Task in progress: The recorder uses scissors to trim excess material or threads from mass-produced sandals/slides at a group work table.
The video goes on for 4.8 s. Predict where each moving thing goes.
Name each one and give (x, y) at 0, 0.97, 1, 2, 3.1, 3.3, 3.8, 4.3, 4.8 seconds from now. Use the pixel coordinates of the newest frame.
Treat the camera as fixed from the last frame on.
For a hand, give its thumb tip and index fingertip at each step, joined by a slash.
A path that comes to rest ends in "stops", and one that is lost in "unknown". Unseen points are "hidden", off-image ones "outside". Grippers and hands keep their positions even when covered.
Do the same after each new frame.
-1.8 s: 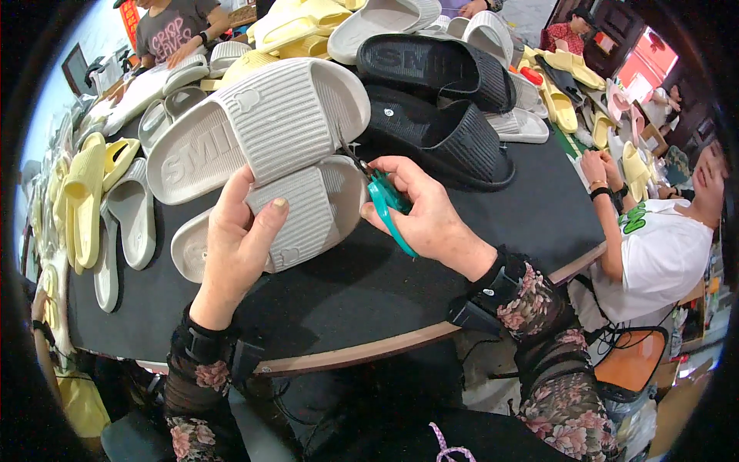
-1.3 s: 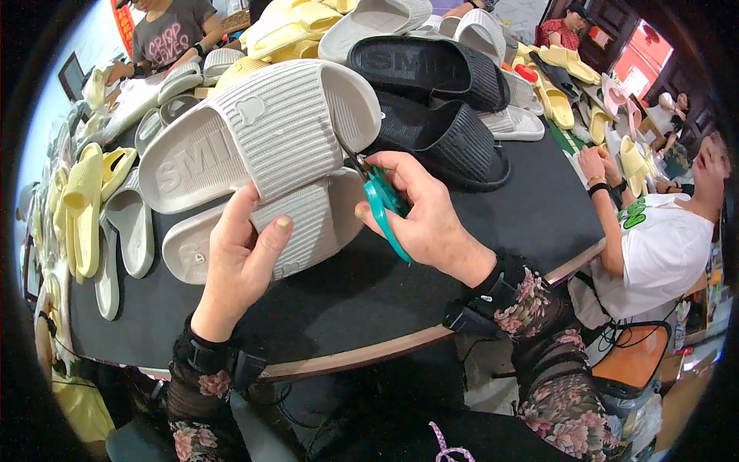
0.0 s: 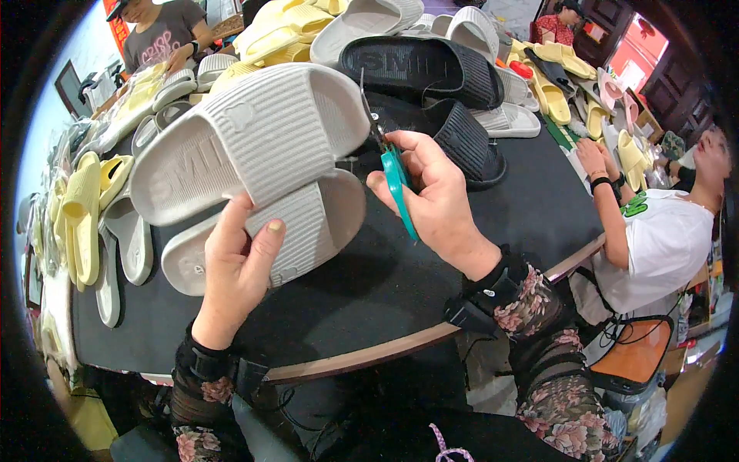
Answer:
teal-handled scissors: (390, 163) (372, 190) (371, 189) (367, 193) (374, 172) (373, 169) (369, 174) stops
pair of light gray slides: (260, 173) (262, 187) (262, 187) (258, 190) (253, 188) (253, 186) (245, 189) stops
left hand: (280, 226)/(268, 186) (260, 213)/(246, 171) (260, 213)/(246, 170) (270, 231)/(253, 178) (271, 241)/(251, 178) (274, 246)/(255, 179) (270, 249)/(254, 190) (265, 251)/(255, 198) (264, 246)/(246, 191)
right hand: (368, 181)/(383, 146) (356, 204)/(362, 165) (356, 205)/(362, 165) (360, 207)/(364, 169) (378, 193)/(385, 144) (380, 193)/(389, 139) (377, 197)/(385, 143) (375, 198)/(382, 148) (374, 200)/(381, 149)

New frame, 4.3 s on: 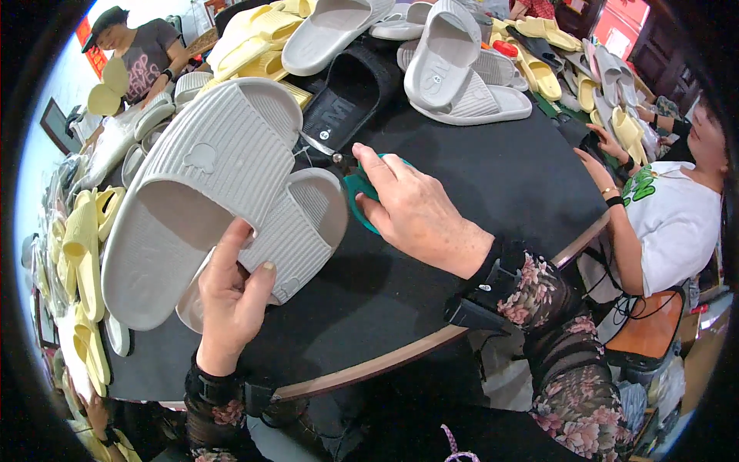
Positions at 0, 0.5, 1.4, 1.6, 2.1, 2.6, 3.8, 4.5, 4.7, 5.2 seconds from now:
teal-handled scissors: (352, 178) (352, 179) (355, 177) (349, 193) (355, 199) (360, 204) (364, 201) (366, 163) (365, 167) (358, 177)
pair of light gray slides: (231, 208) (228, 207) (234, 189) (248, 149) (477, 119) (462, 130) stops
pair of yellow slides: (87, 245) (87, 245) (87, 245) (87, 245) (87, 245) (87, 245) (89, 229) (254, 241) (237, 229) (243, 226)
left hand: (261, 270)/(244, 218) (258, 264)/(233, 212) (223, 243)/(198, 200) (224, 216)/(198, 150) (487, 94)/(450, 67) (279, 148)/(282, 144) (110, 262)/(83, 255) (214, 363)/(196, 296) (175, 323)/(157, 272) (201, 235)/(199, 218)
right hand: (365, 202)/(366, 149) (364, 204)/(365, 150) (365, 186)/(361, 155) (358, 204)/(356, 173) (367, 235)/(358, 208) (369, 214)/(357, 181) (373, 210)/(359, 176) (373, 174)/(363, 138) (366, 181)/(363, 143) (364, 191)/(357, 151)

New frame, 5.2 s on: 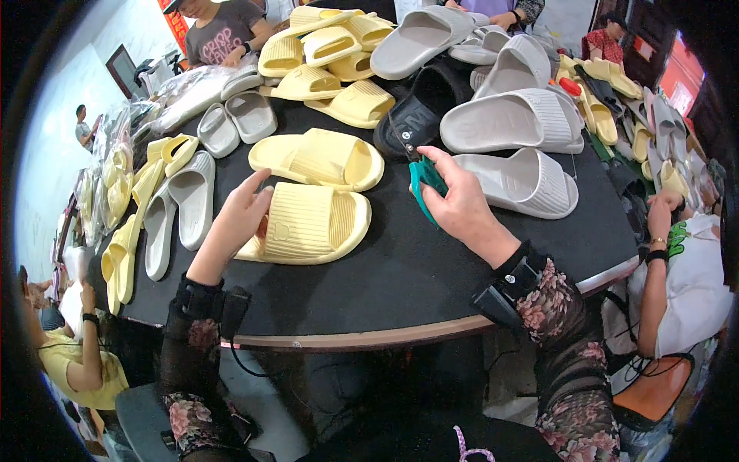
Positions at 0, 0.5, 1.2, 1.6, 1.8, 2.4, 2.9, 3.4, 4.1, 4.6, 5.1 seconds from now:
teal-handled scissors: (420, 172) (407, 172) (404, 191) (392, 207) (394, 206) (431, 188) (452, 189) (438, 200) (440, 190) stops
pair of yellow slides: (309, 193) (327, 190) (282, 156) (283, 153) (288, 151) (305, 166) (300, 169) (290, 195) (296, 188) stops
stack of clear plastic bags: hidden hidden hidden (172, 337) (172, 337) (172, 337) (172, 337) (172, 337) (193, 408) (185, 387) (174, 357)
left hand: (269, 191)/(269, 179) (302, 171)/(312, 162) (282, 174)/(258, 145) (281, 176)/(255, 143) (291, 178)/(265, 143) (313, 192)/(295, 155) (320, 167)/(299, 137) (330, 190)/(310, 147) (241, 374)/(224, 354) (193, 440)/(199, 408) (184, 400)/(181, 369)
right hand: (423, 184)/(423, 151) (417, 184)/(417, 151) (398, 214)/(398, 172) (385, 243)/(390, 193) (386, 238)/(391, 193) (415, 196)/(419, 160) (442, 193)/(440, 160) (425, 212)/(424, 177) (282, 444)/(232, 407) (264, 431)/(227, 374) (264, 417)/(232, 345)

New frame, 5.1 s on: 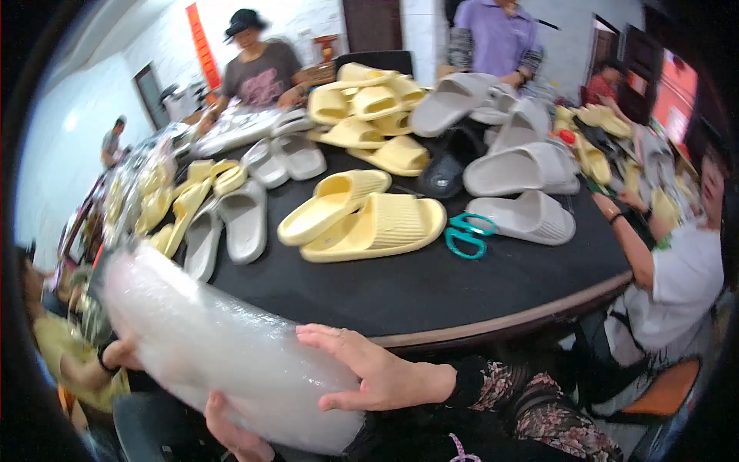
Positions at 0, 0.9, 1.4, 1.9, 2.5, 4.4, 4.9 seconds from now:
stack of clear plastic bags: (225, 352) (534, 194) (616, 210) (618, 208) (597, 211) hidden hidden
left hand: (220, 401)/(216, 374) (479, 181)/(478, 167) (592, 189)/(588, 183) (593, 195)/(591, 189) (574, 192)/(568, 190) unknown
right hand: (322, 404)/(302, 334) (557, 305)/(548, 265) (612, 279)/(614, 261) (611, 280)/(614, 264) (608, 272)/(602, 253) unknown

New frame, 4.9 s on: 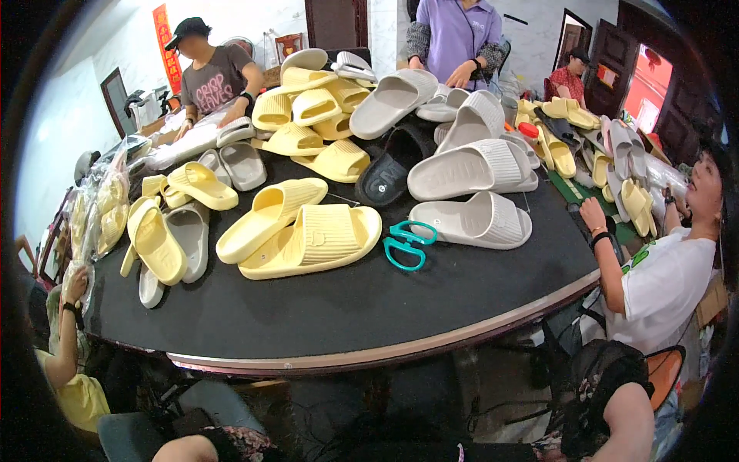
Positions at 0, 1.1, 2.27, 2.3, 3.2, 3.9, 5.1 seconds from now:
teal-handled scissors: (404, 240) (395, 244) (366, 209) (367, 208) (400, 191) (370, 229) (376, 215)
pair of yellow slides: (297, 229) (306, 228) (254, 189) (259, 190) (320, 203) (281, 187) (304, 199)

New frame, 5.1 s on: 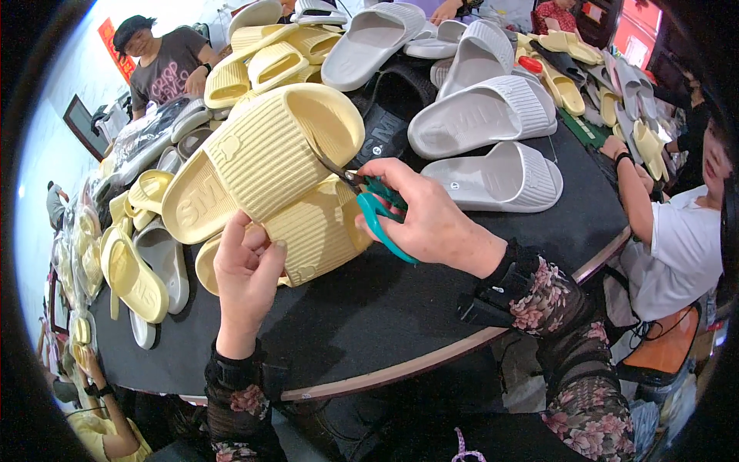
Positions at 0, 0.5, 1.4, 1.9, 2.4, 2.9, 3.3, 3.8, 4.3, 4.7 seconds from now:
teal-handled scissors: (372, 199) (379, 188) (390, 179) (398, 163) (370, 199) (373, 194) (375, 190) (374, 195) (377, 199) (378, 201)
pair of yellow slides: (275, 191) (281, 184) (285, 187) (286, 184) (286, 89) (473, 127) (461, 131) stops
single yellow slide: (151, 189) (151, 189) (151, 189) (151, 189) (151, 189) (151, 189) (151, 189) (160, 202) (159, 209) (152, 241)
left hand: (272, 243)/(259, 201) (280, 249)/(273, 206) (283, 249)/(281, 210) (267, 239)/(251, 196) (265, 121)/(252, 85) (474, 102)/(454, 67) (215, 165)/(195, 142) (168, 192)/(150, 183) (152, 199)/(142, 209) (143, 247)/(129, 244)
right hand: (363, 220)/(364, 173) (370, 204)/(374, 161) (377, 195)/(383, 152) (385, 168)/(389, 154) (359, 210)/(364, 196) (375, 216)/(365, 204) (363, 203)/(361, 188) (363, 210)/(364, 194) stops

